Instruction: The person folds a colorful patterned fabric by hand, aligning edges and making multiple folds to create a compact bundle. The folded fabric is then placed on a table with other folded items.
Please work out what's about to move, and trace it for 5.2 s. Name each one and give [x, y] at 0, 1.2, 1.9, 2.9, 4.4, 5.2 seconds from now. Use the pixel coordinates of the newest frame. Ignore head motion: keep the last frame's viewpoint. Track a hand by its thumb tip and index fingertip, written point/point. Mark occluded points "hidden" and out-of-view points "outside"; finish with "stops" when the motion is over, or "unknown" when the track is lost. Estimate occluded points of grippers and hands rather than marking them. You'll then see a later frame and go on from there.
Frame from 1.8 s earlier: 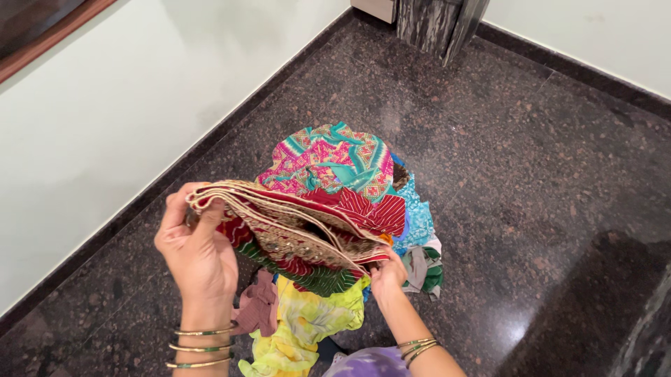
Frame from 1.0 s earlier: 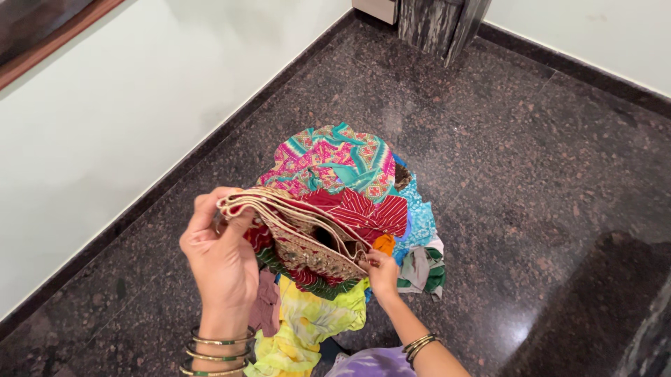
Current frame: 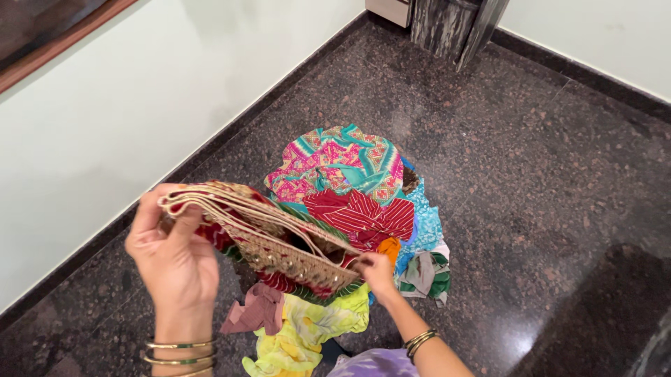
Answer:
green and red striped saree with gold border: [281, 251] [291, 255] [289, 239] [291, 227] [367, 209] [357, 252]
left hand: [196, 204]/[178, 191] [176, 230]/[159, 218] [155, 230]/[136, 219] [104, 166]/[80, 153] [41, 165]/[28, 150] [326, 212]/[320, 205]
right hand: [354, 265]/[354, 265] [435, 217]/[439, 212] [467, 164]/[472, 160] [494, 159]/[491, 153] outside [380, 210]/[403, 203]

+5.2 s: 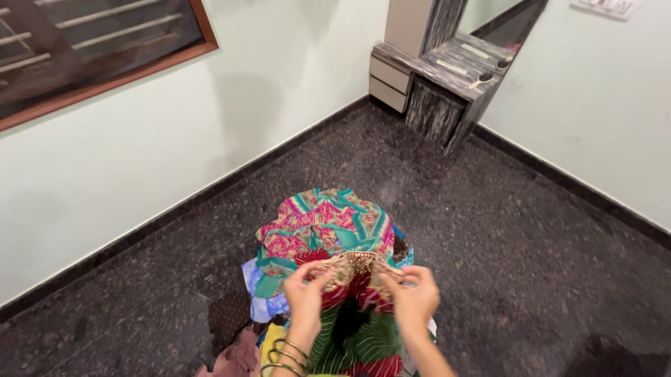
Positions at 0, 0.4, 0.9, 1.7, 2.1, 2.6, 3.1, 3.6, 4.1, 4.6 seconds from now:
green and red striped saree with gold border: [359, 317] [359, 321] [361, 316] [417, 233] [436, 211] [450, 223] [413, 232] [403, 235] [457, 173] [494, 182]
left hand: [331, 272]/[325, 266] [360, 279]/[354, 266] [353, 293]/[357, 265] [327, 141]/[327, 112] [357, 104]/[354, 69] [425, 101]/[417, 60] [413, 102]/[410, 56] [335, 118]/[319, 74] [393, 211]/[372, 166] [410, 241]/[398, 228]
right hand: [384, 276]/[405, 272] [364, 284]/[384, 273] [410, 301]/[414, 277] [510, 147]/[535, 133] [569, 119]/[592, 85] [579, 148]/[606, 102] [499, 196]/[475, 138] [465, 147]/[432, 138] [569, 34]/[548, 43] outside/[614, 18]

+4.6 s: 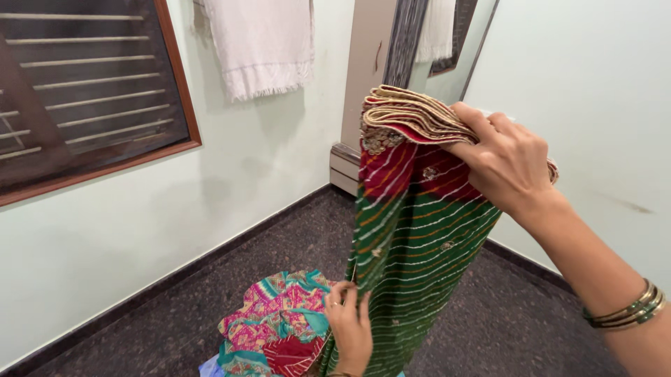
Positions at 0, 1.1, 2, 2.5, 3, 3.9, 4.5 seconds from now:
green and red striped saree with gold border: [414, 236] [441, 241] [381, 310] [358, 332] [418, 247] [528, 347] outside
left hand: [366, 294]/[356, 285] [352, 286]/[347, 270] [358, 222]/[375, 226] [297, 245]/[302, 259] [361, 209]/[364, 208] [479, 252]/[471, 255] [563, 310]/[559, 272]
right hand: [468, 140]/[445, 141] [529, 143]/[512, 142] [390, 292]/[376, 287] [424, 289]/[424, 285] [494, 240]/[497, 223] [660, 299]/outside outside

